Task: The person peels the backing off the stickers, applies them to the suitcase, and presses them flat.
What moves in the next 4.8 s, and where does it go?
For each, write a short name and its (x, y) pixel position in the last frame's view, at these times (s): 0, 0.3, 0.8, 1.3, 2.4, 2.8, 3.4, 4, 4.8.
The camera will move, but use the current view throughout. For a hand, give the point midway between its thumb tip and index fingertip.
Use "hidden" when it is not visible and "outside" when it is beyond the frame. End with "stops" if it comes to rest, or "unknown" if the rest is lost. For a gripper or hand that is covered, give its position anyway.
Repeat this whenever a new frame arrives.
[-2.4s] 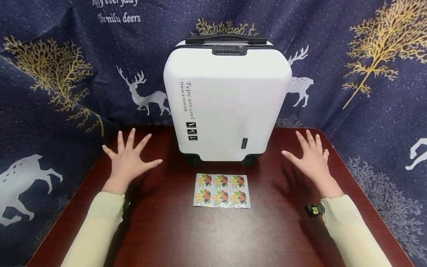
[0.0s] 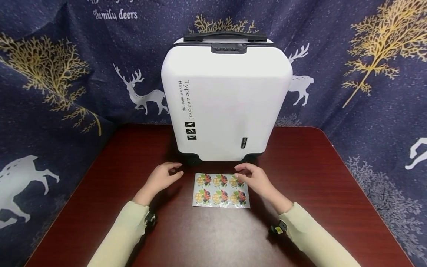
left hand: (180, 169) (183, 169) (189, 172) (193, 175) stops
right hand: (235, 172) (229, 174) (221, 177) (215, 177) (209, 179) (209, 179) (208, 179) (204, 176) (199, 176)

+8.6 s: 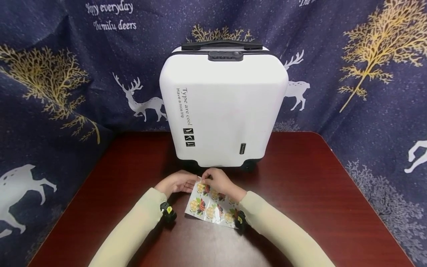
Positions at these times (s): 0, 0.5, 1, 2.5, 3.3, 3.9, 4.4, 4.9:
right hand: (201, 182) (202, 181) (202, 181) (204, 181) (206, 181) (208, 180) (210, 180) (212, 179)

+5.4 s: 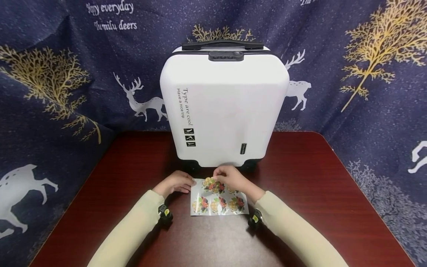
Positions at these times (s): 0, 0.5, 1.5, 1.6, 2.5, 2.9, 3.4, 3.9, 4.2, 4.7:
colorful fruit sticker: (212, 185) (212, 183) (206, 155) (205, 152) (205, 125) (202, 119) (200, 112) (198, 108) (196, 107) (194, 106)
right hand: (213, 179) (214, 177) (214, 151) (213, 148) (213, 121) (210, 115) (207, 108) (205, 105) (203, 103) (201, 102)

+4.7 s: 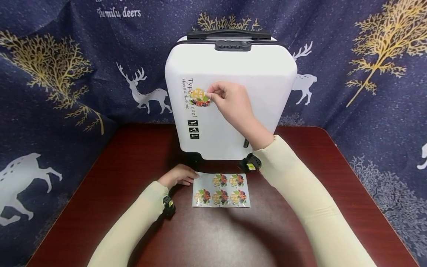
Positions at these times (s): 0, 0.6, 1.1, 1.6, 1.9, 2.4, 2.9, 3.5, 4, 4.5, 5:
right hand: (206, 94) (206, 94) (206, 93) (206, 92) (205, 93) (206, 92) (206, 93) (209, 92) (217, 105) (220, 125) (223, 143)

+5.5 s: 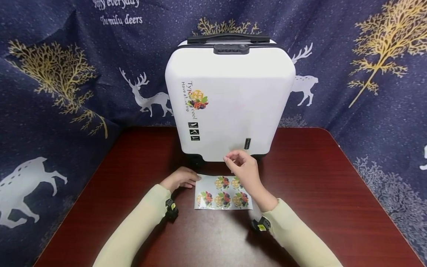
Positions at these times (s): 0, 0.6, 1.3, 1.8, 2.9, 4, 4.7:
left hand: (199, 180) (199, 178) (199, 177) (199, 178) (202, 176) (212, 176) (214, 180)
right hand: (225, 159) (227, 172) (226, 177) (224, 179) stops

